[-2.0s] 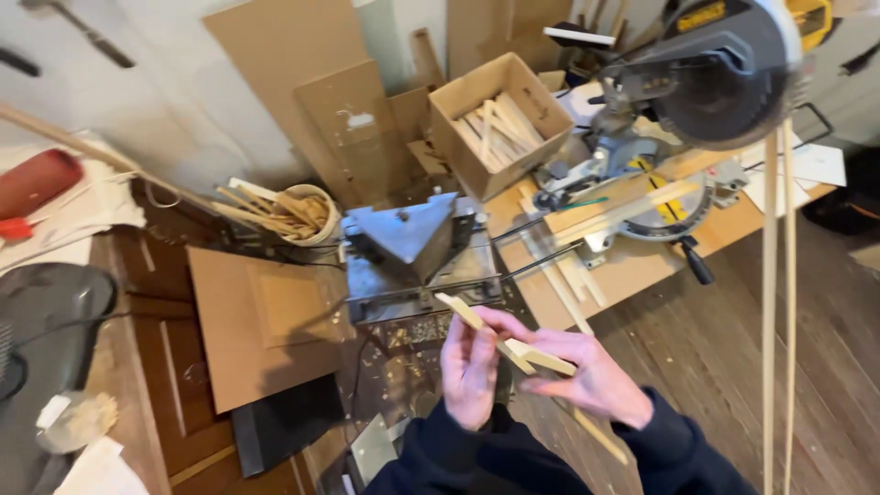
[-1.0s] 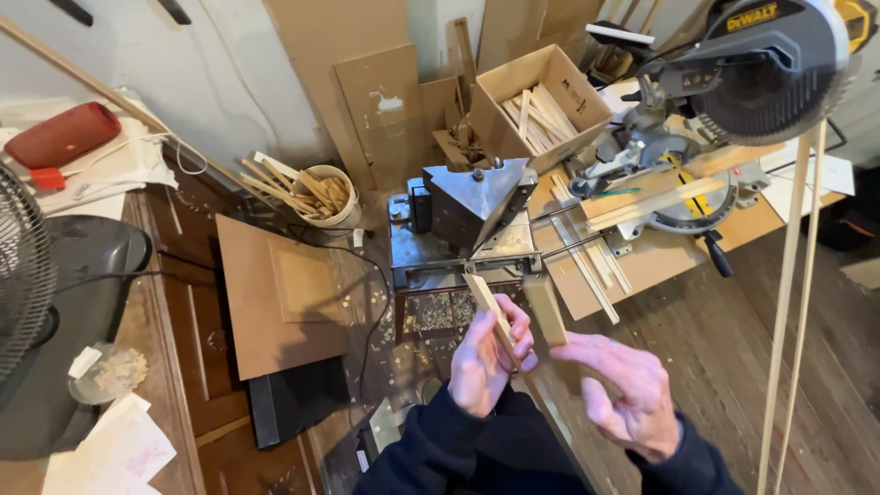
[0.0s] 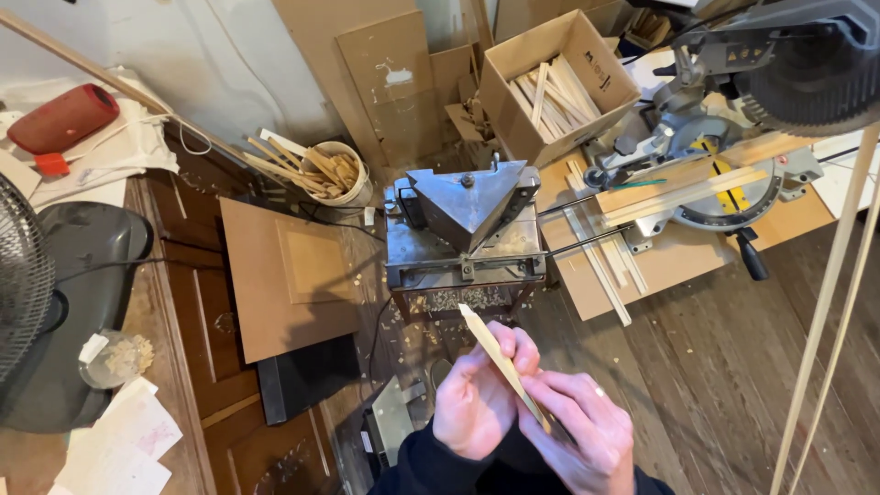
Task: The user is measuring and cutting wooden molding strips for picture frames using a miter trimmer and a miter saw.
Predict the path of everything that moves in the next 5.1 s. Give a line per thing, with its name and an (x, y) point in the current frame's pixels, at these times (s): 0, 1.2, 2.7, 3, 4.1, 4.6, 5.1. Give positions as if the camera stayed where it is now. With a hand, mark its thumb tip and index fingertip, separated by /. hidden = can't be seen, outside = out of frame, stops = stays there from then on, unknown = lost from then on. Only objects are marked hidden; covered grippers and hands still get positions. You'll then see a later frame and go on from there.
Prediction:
long wooden molding strip: (520, 385) (531, 420) (535, 432) (542, 431) (545, 411) (534, 417) (597, 376)
short wooden molding strip: (506, 368) (516, 400) (505, 390) (514, 419) (455, 378) (444, 379) (552, 352)
left hand: (482, 349)/(503, 352) (493, 376)/(514, 381) (516, 435)/(539, 373) (500, 427)/(535, 394) (420, 358)/(454, 343) (404, 373)/(431, 358) (521, 348)/(547, 326)
right hand: (522, 397)/(531, 376) (527, 432)/(549, 410) (521, 411)/(513, 367) (549, 411)/(560, 353) (540, 430)/(517, 405) (634, 262)/(633, 255) (539, 328)/(519, 271)

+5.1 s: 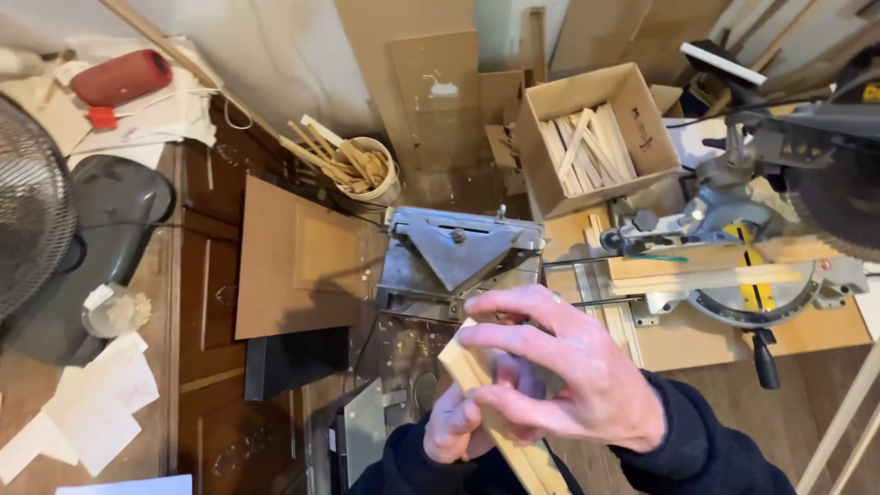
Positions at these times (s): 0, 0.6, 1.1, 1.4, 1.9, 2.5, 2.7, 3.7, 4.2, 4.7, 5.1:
long wooden molding strip: (539, 461) (526, 462) (522, 464) (525, 465) (526, 462) (471, 432) (506, 433) (428, 426) (397, 459) (403, 465) (412, 452)
short wooden molding strip: (495, 426) (469, 430) (459, 427) (461, 423) (464, 417) (454, 393) (481, 379) (304, 372) (261, 407) (269, 413) (282, 406)
teal pencil: (660, 257) (660, 257) (660, 257) (660, 257) (660, 257) (660, 257) (675, 248) outside outside outside outside
left hand: (466, 414)/(506, 390) (462, 415)/(511, 389) (451, 426)/(502, 414) (449, 426)/(503, 415) (451, 413)/(508, 398) (402, 404)/(432, 401) (409, 395)/(436, 392) (250, 339)/(286, 331) (193, 377)/(238, 363) (201, 384)/(247, 369) (223, 377)/(261, 364)
right hand: (487, 398)/(474, 338) (474, 378)/(462, 327) (471, 381)/(460, 362) (471, 380)/(462, 364) (468, 381)/(461, 322) (632, 282)/(637, 271) (651, 274)/(652, 263) (511, 492)/(520, 468) (428, 489)/(431, 476) outside/(429, 486) outside

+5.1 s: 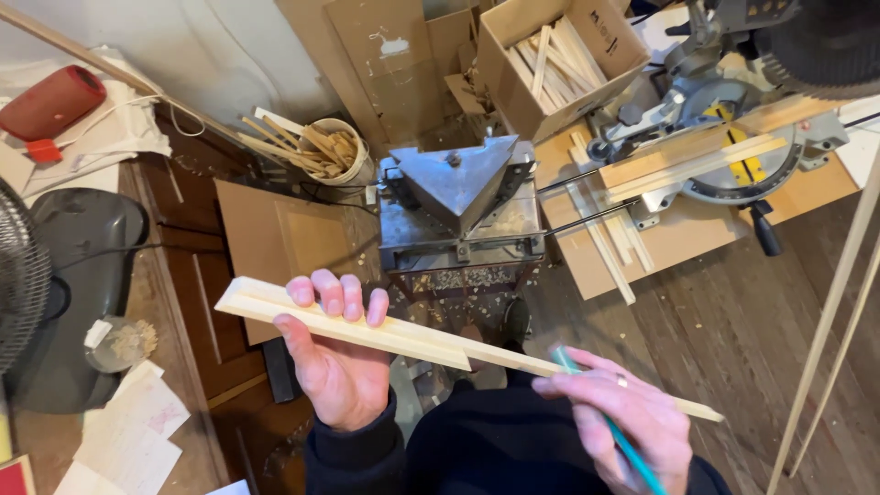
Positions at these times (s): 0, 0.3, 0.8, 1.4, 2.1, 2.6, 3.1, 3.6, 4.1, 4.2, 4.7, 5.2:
long wooden molding strip: (478, 352) (552, 372) (532, 341) (525, 296) (448, 249) (455, 252) (451, 245) (480, 248) (419, 255) (417, 254) (372, 256) (412, 255)
short wooden molding strip: (344, 333) (474, 334) (580, 212) (559, 175) stops
teal pencil: (608, 419) (600, 362) (627, 228) (601, 266) (552, 224) (542, 256) (520, 228) (531, 234) (577, 215) (620, 205) (641, 143) (546, 216)
wooden molding offcut: hidden hidden hidden hidden hidden hidden hidden hidden (618, 242) (656, 225) (694, 165) (707, 170)
left hand: (277, 319)/(309, 304) (442, 324)/(447, 316) (431, 305)/(452, 316) (356, 266)/(380, 278) (417, 268)/(412, 243) (425, 265)/(427, 247) (425, 259)/(427, 242) (429, 257)/(431, 243) (423, 262)/(426, 245) (421, 262)/(424, 245) (418, 261)/(415, 252) (426, 262)/(429, 245)
right hand: (549, 402)/(538, 382) (522, 378)/(528, 355) (585, 247)/(597, 242) (582, 307)/(577, 288) (558, 248)/(554, 241) (558, 270)/(556, 250) (532, 254)/(530, 240) (533, 249)/(533, 240) (576, 242)/(573, 232) (618, 232)/(613, 225) (650, 175)/(645, 163) (557, 214)/(562, 211)

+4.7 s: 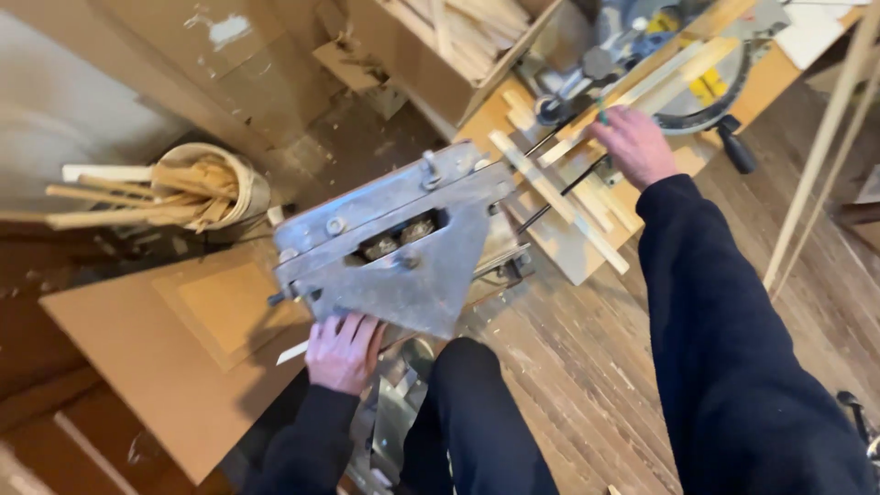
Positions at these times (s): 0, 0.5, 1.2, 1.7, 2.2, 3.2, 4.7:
long wooden molding strip: (323, 341) (371, 319) (372, 312) (375, 314) (373, 310) (339, 319) (367, 311)
teal pencil: (602, 117) (538, 230) (537, 228) (537, 226) (535, 227) hidden (536, 222)
left hand: (380, 324)/(374, 315) (390, 320)/(387, 301) (385, 326)/(391, 294) (382, 328)/(390, 294) (391, 323)/(393, 294) (379, 320)/(365, 304) (397, 314)/(392, 293)
right hand: (605, 136)/(597, 124) (518, 211)/(521, 205) (510, 219)/(522, 213) (514, 217)/(524, 215) (514, 216)/(524, 218) (542, 224)/(540, 215) (527, 207)/(525, 216)

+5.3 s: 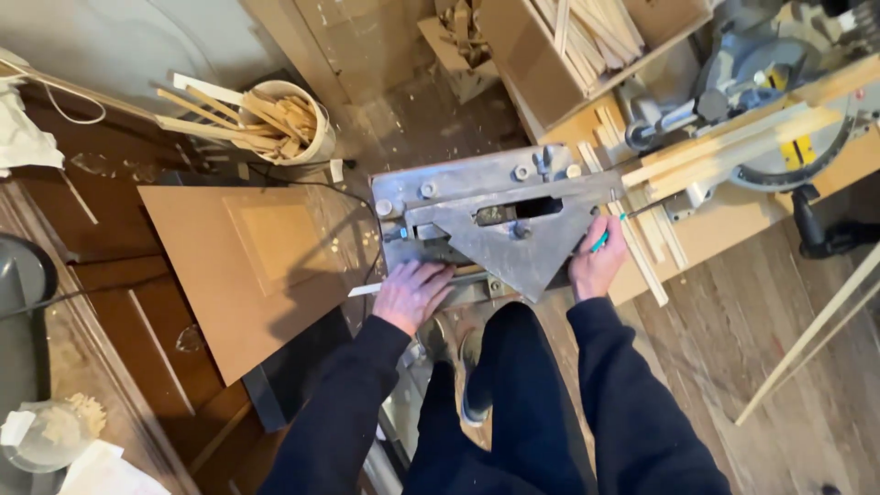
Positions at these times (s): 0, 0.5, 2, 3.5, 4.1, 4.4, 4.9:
long wooden molding strip: (424, 279) (425, 275) (424, 272) (426, 276) (425, 279) (412, 285) (389, 318)
left hand: (448, 289)/(452, 269) (450, 286)/(453, 267) (447, 284)/(452, 265) (451, 288)/(455, 267) (447, 288)/(453, 267) (442, 295)/(444, 273) (421, 320)/(430, 303)
right hand: (602, 217)/(594, 228) (604, 218)/(591, 225) (602, 213)/(593, 220) (605, 216)/(596, 227) (604, 215)/(594, 222) (594, 218)/(600, 223) (584, 223)/(601, 207)

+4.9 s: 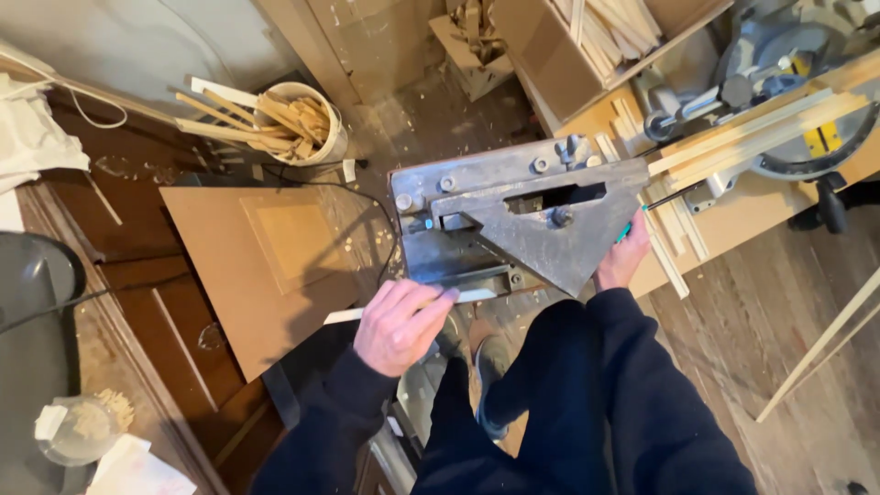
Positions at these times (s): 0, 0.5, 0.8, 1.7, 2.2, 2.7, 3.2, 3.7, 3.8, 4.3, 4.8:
long wooden molding strip: (410, 305) (432, 269) (430, 269) (438, 268) (437, 268) (437, 266) (437, 269) (438, 266) (438, 267) (438, 264) (416, 291)
teal pencil: (626, 231) (637, 209) (643, 197) (626, 221) (625, 225) (631, 219) (622, 225) (621, 223) (624, 223) (621, 220) (633, 228)
left hand: (442, 307)/(452, 289) (460, 274)/(461, 254) (463, 278)/(457, 258) (465, 277)/(472, 253) (462, 276)/(470, 255) (463, 273)/(471, 254) (462, 276)/(470, 256) (458, 276)/(469, 255) (457, 277)/(469, 256) (467, 274)/(469, 251) (442, 293)/(454, 276)
right hand: (603, 209)/(620, 192) (616, 206)/(615, 202) (618, 210)/(619, 208) (621, 202)/(613, 207) (621, 201)/(614, 207) (611, 206)/(616, 206) (610, 208)/(617, 213) (618, 203)/(614, 209) (621, 202)/(612, 208) (621, 202)/(612, 209) (631, 190)/(623, 197)

